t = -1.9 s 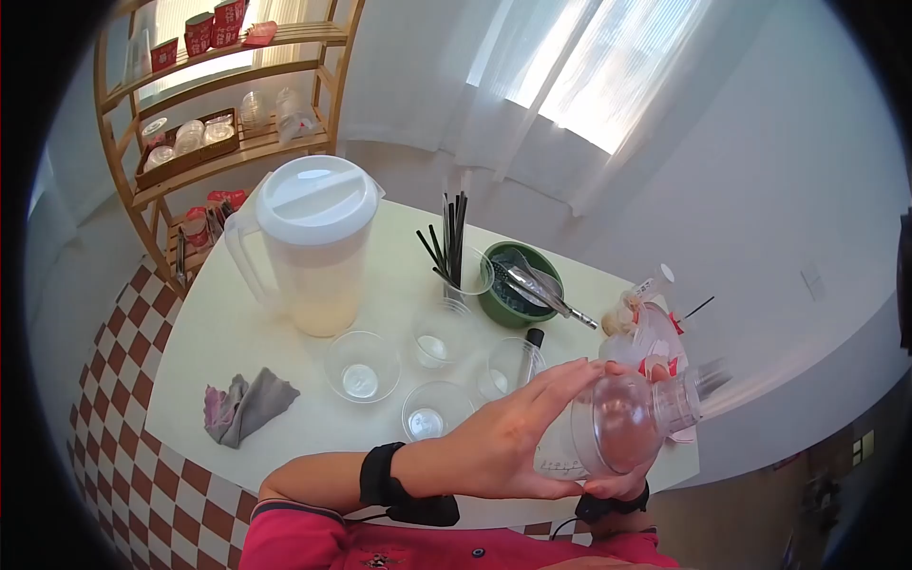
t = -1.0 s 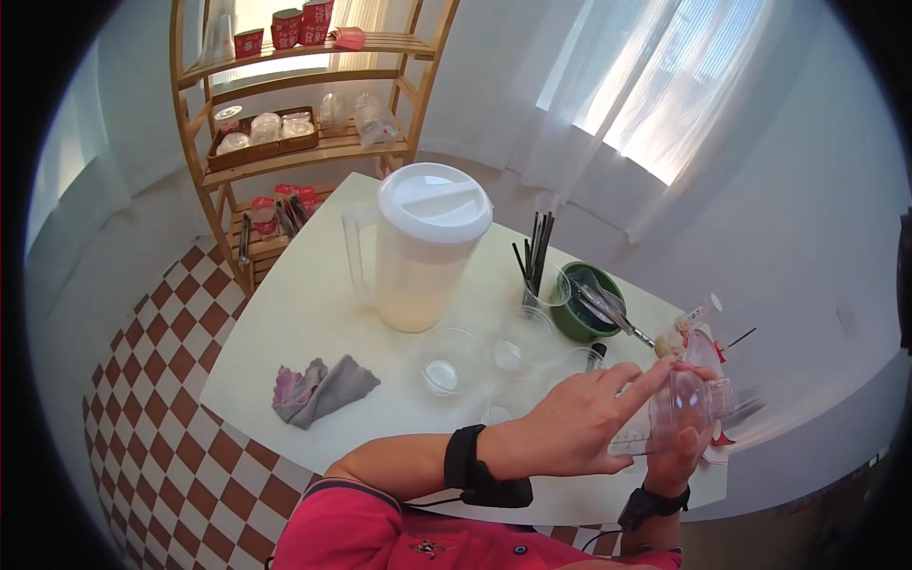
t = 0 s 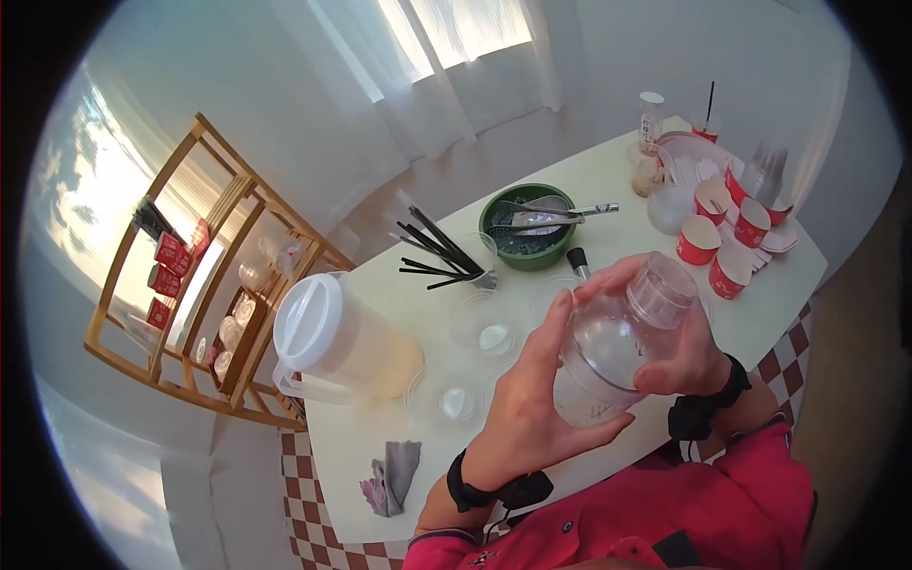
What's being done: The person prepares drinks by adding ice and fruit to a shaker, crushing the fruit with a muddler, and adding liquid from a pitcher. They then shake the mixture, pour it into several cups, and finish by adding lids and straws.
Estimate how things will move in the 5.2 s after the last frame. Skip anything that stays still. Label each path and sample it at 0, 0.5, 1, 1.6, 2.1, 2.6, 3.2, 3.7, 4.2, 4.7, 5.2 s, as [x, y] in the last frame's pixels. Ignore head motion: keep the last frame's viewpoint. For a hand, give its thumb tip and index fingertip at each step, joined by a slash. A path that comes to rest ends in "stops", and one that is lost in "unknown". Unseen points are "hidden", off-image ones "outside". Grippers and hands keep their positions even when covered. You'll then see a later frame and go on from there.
clear measuring shaker cup: [591, 382] [606, 390] [603, 382] [590, 370] [589, 377] [596, 396] [588, 371] [586, 357] [590, 377] [596, 369] [600, 372]
clear domed shaker lid: [634, 325] [644, 327] [639, 319] [622, 306] [620, 311] [629, 326] [619, 303] [621, 301] [646, 327] [645, 321] [653, 327]
left hand: [623, 417]/[562, 288] [626, 437]/[557, 283] [627, 419]/[562, 291] [615, 400]/[546, 289] [617, 408]/[544, 287] [620, 438]/[563, 290] [622, 397]/[549, 282] [611, 381]/[549, 280] [620, 421]/[577, 292] [627, 413]/[575, 293] [622, 408]/[583, 299]
right hand: [629, 385]/[600, 274] [657, 391]/[608, 263] [642, 374]/[603, 272] [614, 398]/[617, 248] [615, 400]/[615, 239] [631, 426]/[613, 259] [607, 386]/[608, 253] [599, 377]/[614, 254] [639, 430]/[626, 265] [631, 420]/[639, 265] [626, 416]/[656, 264]

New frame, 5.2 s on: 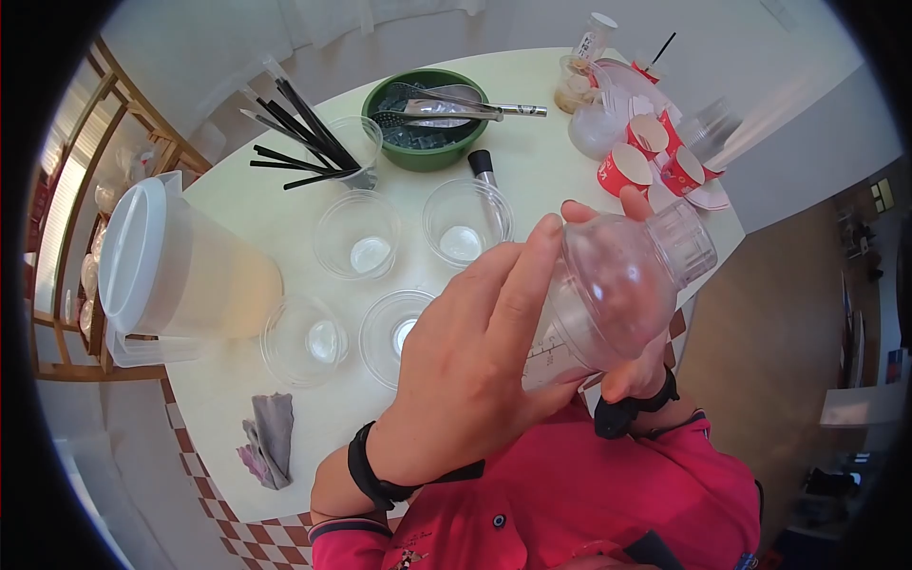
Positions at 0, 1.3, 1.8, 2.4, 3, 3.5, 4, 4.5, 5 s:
clear measuring shaker cup: [549, 328] [556, 359] [559, 357] [555, 338] [548, 320] [558, 306] [423, 288] [393, 309] [316, 308]
clear domed shaker lid: [630, 274] [643, 290] [653, 301] [632, 277] [618, 252] [705, 227] [598, 210] [576, 199] [552, 197]
left hand: [565, 370]/[544, 220] [590, 427]/[580, 227] [590, 424]/[577, 227] [583, 389]/[554, 218] [557, 357]/[549, 213] [568, 398]/[509, 187] [515, 397]/[274, 140] [495, 427]/[236, 148] [437, 429]/[179, 165]
right hand: [604, 402]/[622, 189] [638, 427]/[626, 190] [627, 439]/[643, 203] [626, 379]/[635, 186] [599, 354]/[616, 189] [712, 330]/[678, 162] [582, 249]/[600, 178] [588, 225]/[565, 177] [566, 223]/[542, 167]

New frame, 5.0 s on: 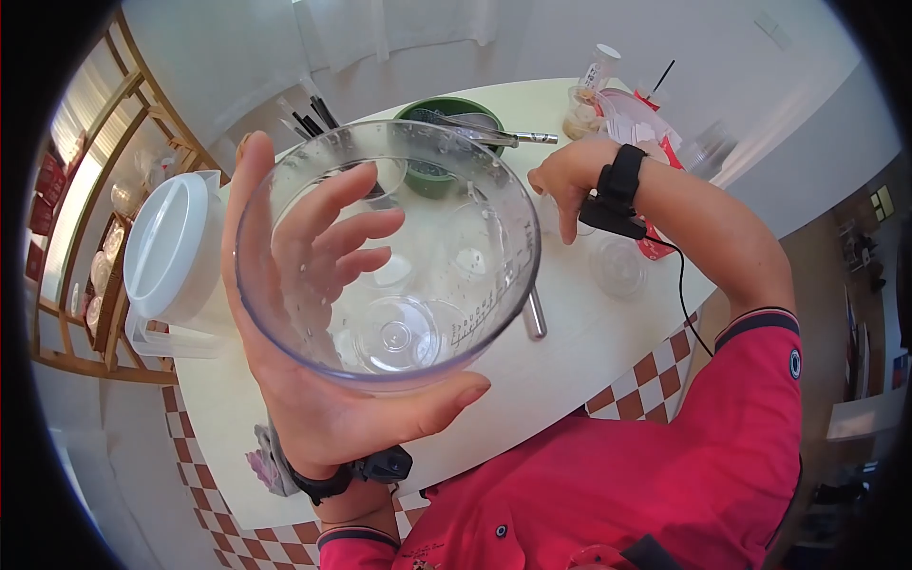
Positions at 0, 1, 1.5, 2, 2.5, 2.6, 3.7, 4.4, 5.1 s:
clear measuring shaker cup: [390, 274] [320, 261] [288, 261] [258, 263] [276, 271] [275, 271] [369, 212] [370, 207] [335, 206]
perforated metal tongs: [463, 133] [463, 133] [445, 128] [481, 96] [477, 119] [471, 122] [493, 70] [431, 113] [465, 127]
left hand: [491, 377]/[253, 149] [460, 386]/[187, 173] [428, 404]/[168, 188] [409, 388]/[157, 200] [426, 381]/[256, 178] [434, 380]/[212, 174] [428, 256]/[303, 147] [421, 253]/[305, 143] [396, 247]/[259, 142]
right hand: [576, 240]/[553, 190] [555, 192]/[556, 158] [469, 142]/[481, 130] [504, 107]/[508, 95] [508, 128]/[512, 114] [499, 130]/[499, 117] [513, 82]/[518, 87] [515, 123]/[492, 102] [488, 138]/[502, 136]

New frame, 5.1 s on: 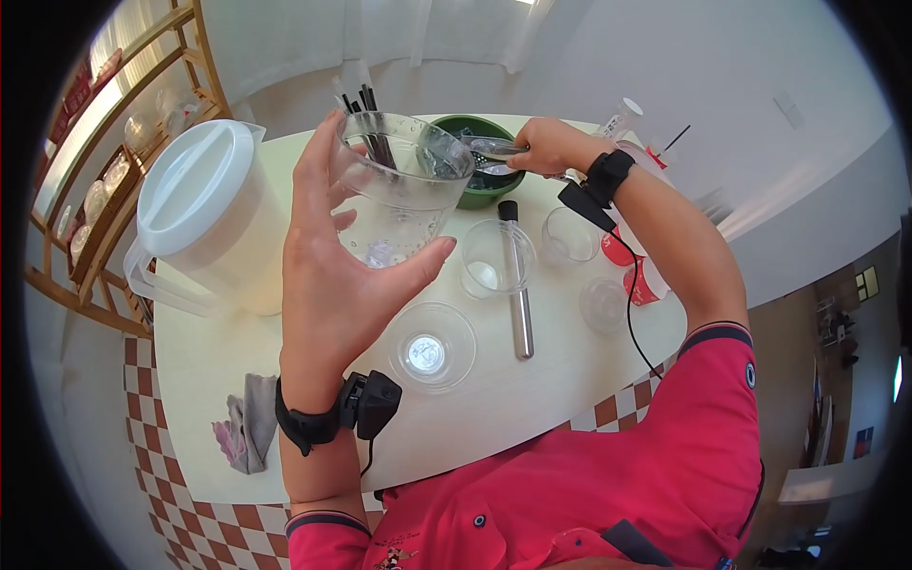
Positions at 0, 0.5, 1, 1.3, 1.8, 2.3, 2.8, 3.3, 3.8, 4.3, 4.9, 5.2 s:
clear measuring shaker cup: [396, 192] [402, 191] [404, 191] [406, 191] [409, 191] [413, 195] [407, 192] [403, 192] [405, 193] [422, 200] [509, 311] [411, 253]
perforated metal tongs: [499, 151] [521, 119] [502, 146] [492, 149] [519, 135] [504, 150] [495, 150] [494, 151] [521, 121] [512, 154] [587, 146] [530, 149]
clear ice cube: [380, 255] [382, 235] [384, 236] [385, 237] [386, 239] [388, 251] [380, 251] [374, 253] [386, 239] [396, 252] [458, 300] [475, 287]
clear ice cube: hidden hidden hidden hidden hidden hidden hidden hidden [490, 120] [402, 241] [463, 261] [471, 242]
right hand: [513, 165]/[526, 166] [537, 132]/[542, 139] [514, 162]/[528, 163] [505, 162]/[517, 166] [529, 146]/[537, 151] [518, 167]/[533, 172] [506, 161]/[522, 168] [510, 162]/[523, 170] [543, 133]/[548, 143] [549, 179]/[534, 163] [610, 178]/[606, 156] [546, 170]/[562, 155]

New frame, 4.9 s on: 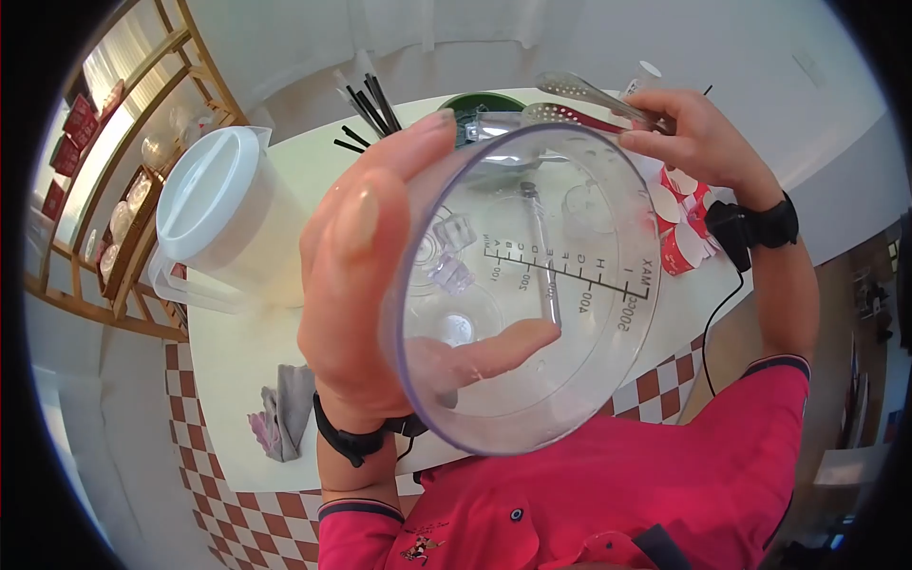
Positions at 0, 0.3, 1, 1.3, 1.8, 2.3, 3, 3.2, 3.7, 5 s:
clear measuring shaker cup: [506, 282] [384, 227] [392, 203] [387, 206] [387, 211] [421, 198] [421, 195] [426, 201] [448, 200] [648, 108]
perforated metal tongs: [598, 108] [556, 118] [520, 123] [525, 125] [521, 124] [661, 109] [645, 110] [647, 114] [648, 114] [684, 114]
clear ice cube: [450, 274] [461, 257] hidden hidden hidden hidden hidden hidden hidden hidden
clear ice cube: [453, 232] [452, 210] hidden hidden hidden hidden hidden hidden hidden hidden
left hand: [514, 311]/[368, 113] [489, 280]/[186, 133] [490, 258]/[226, 105] [493, 261]/[214, 115] [495, 267]/[215, 118] [499, 257]/[287, 96] [493, 260]/[300, 103] [505, 264]/[293, 105] [519, 259]/[328, 102] [653, 154]/[635, 43]
right hand: [626, 139]/[620, 118] [563, 139]/[579, 123] [520, 153]/[535, 144] [523, 153]/[539, 134] [518, 149]/[531, 135] [663, 116]/[676, 131] [647, 119]/[653, 119] [644, 117]/[655, 126] [648, 119]/[656, 126] [675, 122]/[676, 130]

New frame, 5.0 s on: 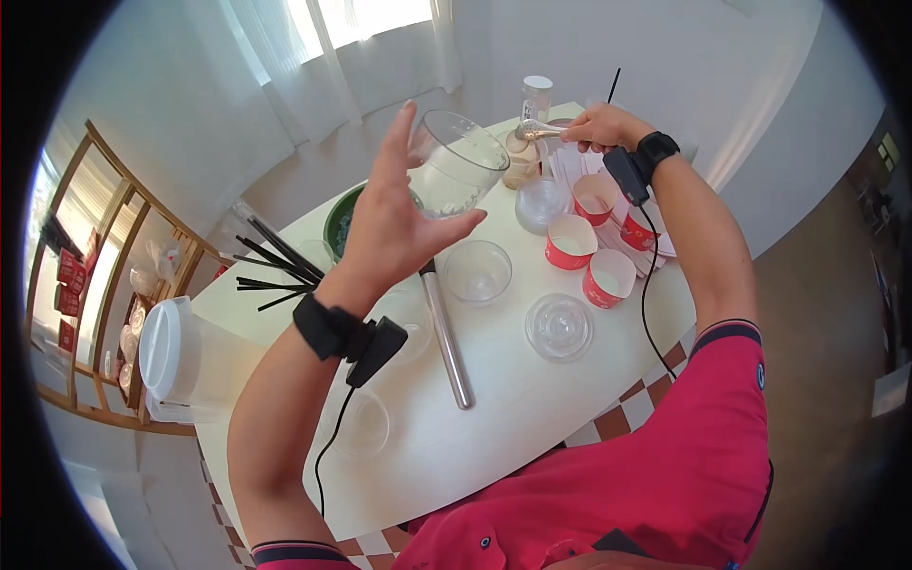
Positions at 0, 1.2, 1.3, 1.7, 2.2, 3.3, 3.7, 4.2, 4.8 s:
clear measuring shaker cup: [449, 171] [335, 437] [259, 458] [174, 480] [181, 451] [160, 471] [174, 480] [403, 536] [475, 437]
perforated metal tongs: [549, 131] [442, 172] [412, 197] [374, 217] [377, 212] [379, 236] stops
steel muddler with black tip: [446, 335] [446, 335] [446, 335] [446, 335] hidden [448, 332] [460, 339] [737, 455] [568, 508]
pale round fruit slice: hidden [303, 427] [267, 454] [193, 493] [187, 463] [184, 484] [203, 492] [384, 543] hidden
left hand: [477, 218]/[408, 106] [387, 424]/[204, 412] [341, 456]/[149, 431] [237, 512]/[101, 430] [252, 482]/[106, 393] [222, 501]/[92, 423] [245, 516]/[100, 422] [460, 561]/[288, 475] [498, 469]/[436, 399]
right hand: [562, 136]/[569, 143] [493, 185]/[487, 162] [451, 207]/[458, 179] [394, 225]/[416, 206] [391, 237]/[408, 200] [465, 377]/[442, 373] [473, 385]/[439, 376] unknown

